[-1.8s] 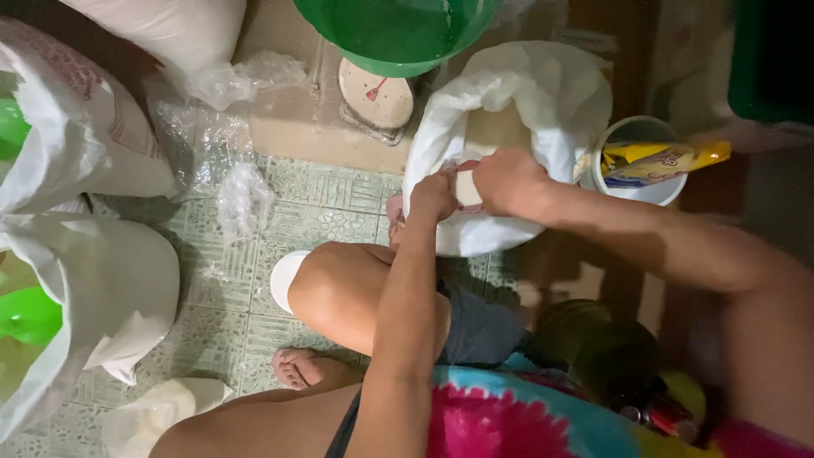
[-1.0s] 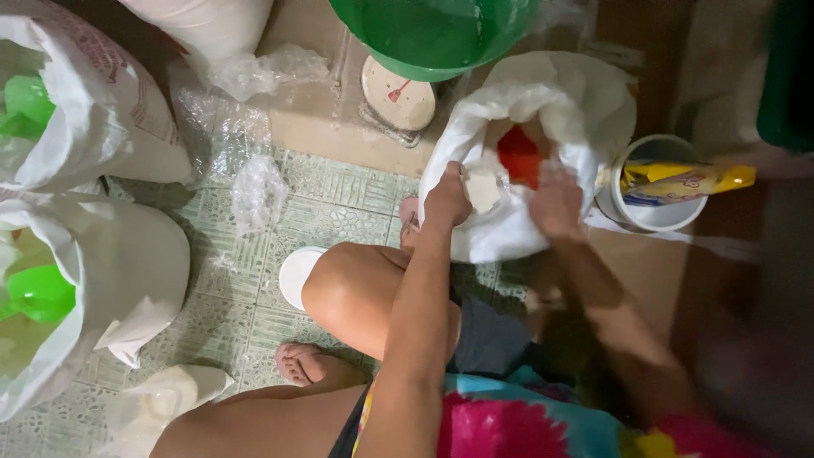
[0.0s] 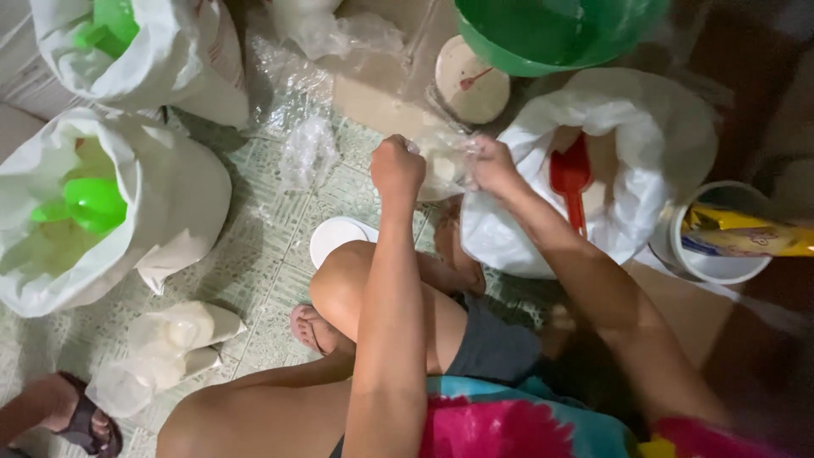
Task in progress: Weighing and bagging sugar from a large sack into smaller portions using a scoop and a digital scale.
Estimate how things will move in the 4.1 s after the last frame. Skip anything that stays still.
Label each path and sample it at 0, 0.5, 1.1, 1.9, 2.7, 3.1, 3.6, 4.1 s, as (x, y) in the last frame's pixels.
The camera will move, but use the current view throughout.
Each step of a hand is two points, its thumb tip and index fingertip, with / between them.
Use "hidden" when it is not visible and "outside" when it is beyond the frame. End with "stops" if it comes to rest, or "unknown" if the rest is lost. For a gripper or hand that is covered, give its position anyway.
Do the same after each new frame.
red plastic scoop: (571, 176) (571, 176) (571, 176) (571, 157) (595, 166) (616, 155) (656, 134) (628, 144)
clear plastic bag of sugar: (441, 165) (430, 165) (425, 163) (428, 159) (428, 154) (426, 156) stops
left hand: (410, 154)/(410, 152) (387, 161)/(390, 160) (410, 170)/(409, 154) (400, 179)/(401, 142) stops
right hand: (465, 156)/(461, 149) (452, 151)/(451, 147) (449, 142)/(456, 144) (541, 184)/(562, 170) (592, 171)/(594, 173) (590, 140)/(598, 136) (665, 73)/(673, 72) (597, 160)/(622, 130)

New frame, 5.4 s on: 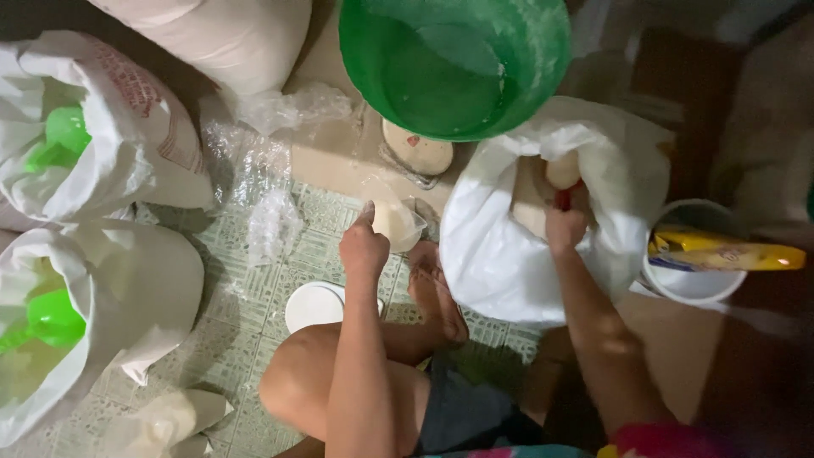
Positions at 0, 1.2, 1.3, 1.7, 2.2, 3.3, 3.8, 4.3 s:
red plastic scoop: (562, 176) (563, 239) (549, 234) (462, 235) (395, 224) (550, 230) (533, 183) (553, 180)
left hand: (367, 240)/(374, 209) (380, 249)/(375, 214) (379, 249)/(375, 213) (386, 251)/(378, 213) (386, 246)/(380, 214) (366, 244)/(365, 206) stops
right hand: (553, 202)/(558, 209) (566, 296)/(587, 279) (564, 293)/(577, 273) (512, 277)/(514, 248) (422, 214)/(428, 221) (570, 264)/(575, 254) (519, 205)/(532, 203) (537, 214)/(537, 218)

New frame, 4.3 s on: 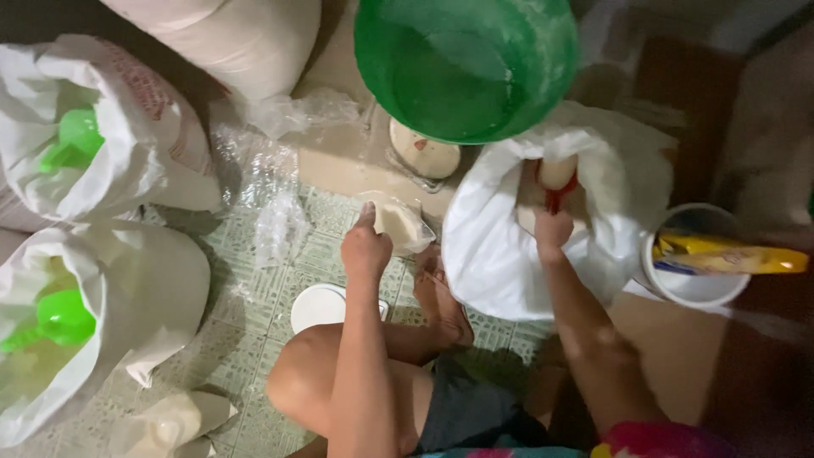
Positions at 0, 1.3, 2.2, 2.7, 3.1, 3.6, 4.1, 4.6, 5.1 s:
red plastic scoop: (557, 176) (518, 209) (420, 196) (564, 237) (565, 231) (571, 216) (571, 216) (571, 216) hidden
clear plastic bag of sugar: (399, 224) (400, 225) (400, 224) (397, 221) (395, 215) (402, 211) (403, 220) (336, 240) (275, 323)
left hand: (376, 241)/(373, 207) (379, 242)/(378, 208) (381, 238)/(378, 210) (373, 237)/(369, 198) (373, 232)/(368, 194) (380, 226)/(380, 205) (373, 225)/(379, 201) (292, 279)/(302, 236) (242, 368)/(231, 324)
right hand: (541, 210)/(542, 214) (553, 270)/(555, 242) (436, 208)/(445, 207) (564, 274)/(570, 278) (558, 258)/(578, 233) (421, 202)/(435, 208) (427, 193)/(443, 206) (353, 196)/(397, 188) (274, 281)/(310, 269)

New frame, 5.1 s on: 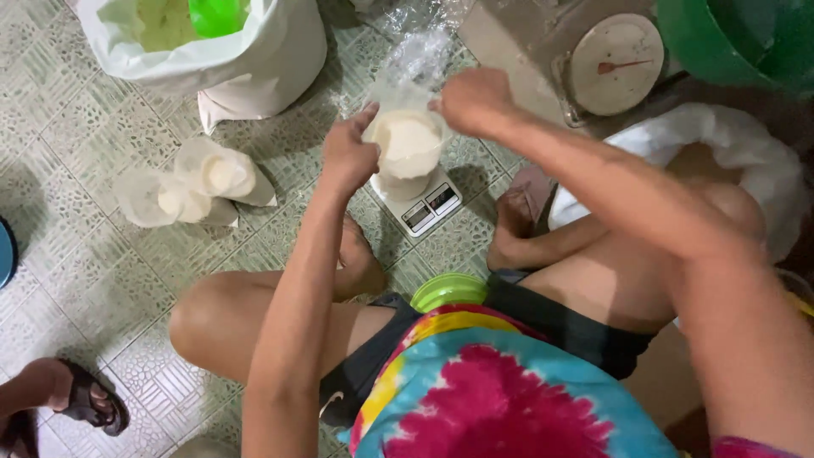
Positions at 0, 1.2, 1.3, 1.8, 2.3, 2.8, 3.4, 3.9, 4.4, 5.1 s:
red plastic scoop: hidden hidden hidden hidden (637, 240) (642, 234) (656, 220) (658, 219) (653, 232) (681, 227)
clear plastic bag of sugar: (407, 140) (384, 154) (383, 154) (385, 157) (391, 155) (409, 162) (391, 160) (407, 170) stops
left hand: (365, 155)/(373, 111) (354, 173)/(357, 134) (356, 174)/(357, 136) (363, 169)/(363, 131) (359, 167)/(357, 136) (365, 173)/(366, 146) (348, 180)/(349, 150) (359, 188)/(360, 157) (366, 182)/(372, 147) (359, 185)/(364, 143)
right hand: (429, 103)/(465, 116) (406, 127)/(434, 133) (407, 127)/(433, 132) (396, 125)/(436, 108) (665, 207)/(670, 218) (645, 248)/(641, 259) (691, 216)/(700, 208) (645, 239)/(654, 242) (632, 261)/(635, 266) (669, 280)/(688, 273)

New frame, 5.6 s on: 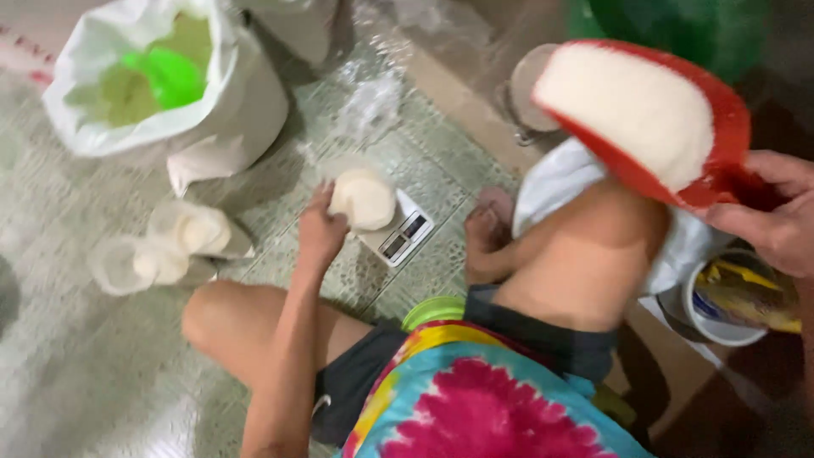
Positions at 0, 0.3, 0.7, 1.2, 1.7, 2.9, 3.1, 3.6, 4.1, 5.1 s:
red plastic scoop: (649, 125) (450, 178) (390, 178) (396, 170) (402, 168) (400, 169) (400, 170) (398, 172) (398, 169) (675, 128)
clear plastic bag of sugar: (362, 198) (355, 193) (348, 192) (351, 199) (344, 196) (340, 195) (340, 195) (344, 194) (342, 192) (353, 191)
left hand: (338, 219)/(333, 184) (337, 218)/(331, 178) (341, 217)/(337, 181) (336, 218)/(331, 177) (335, 214)/(327, 173) (315, 190)/(286, 164) (319, 186)/(287, 163) (329, 191)/(299, 167) (330, 192)/(303, 168) (325, 192)/(301, 177)
right hand: (704, 215)/(705, 172) (529, 207)/(517, 174) (441, 179)/(454, 176) (463, 178)/(453, 157) (470, 177)/(461, 153) (465, 179)/(457, 150) (465, 180)/(458, 157) (458, 178)/(460, 160) (464, 181)/(454, 153) (710, 211)/(723, 177)

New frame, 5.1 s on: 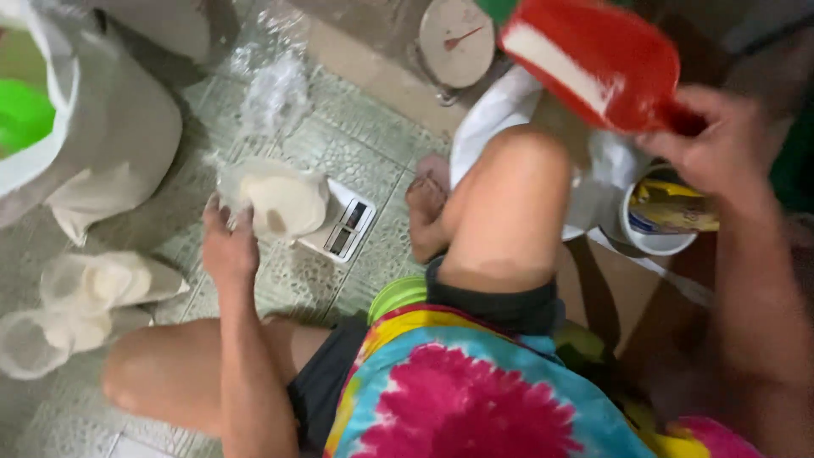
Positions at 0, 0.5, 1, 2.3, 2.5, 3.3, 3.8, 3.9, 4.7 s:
red plastic scoop: (595, 66) (595, 117) (574, 53) (326, 181) stops
clear plastic bag of sugar: (280, 201) (282, 186) (281, 199) (263, 202) stops
left hand: (247, 210)/(216, 198) (256, 201)/(226, 192) (263, 212)/(259, 223) (256, 212)/(257, 227) stops
right hand: (642, 145)/(648, 108) (584, 127)/(607, 142) (614, 145)/(603, 118) (387, 194)/(382, 164) (387, 199)/(382, 165) (385, 200)/(379, 167) stops

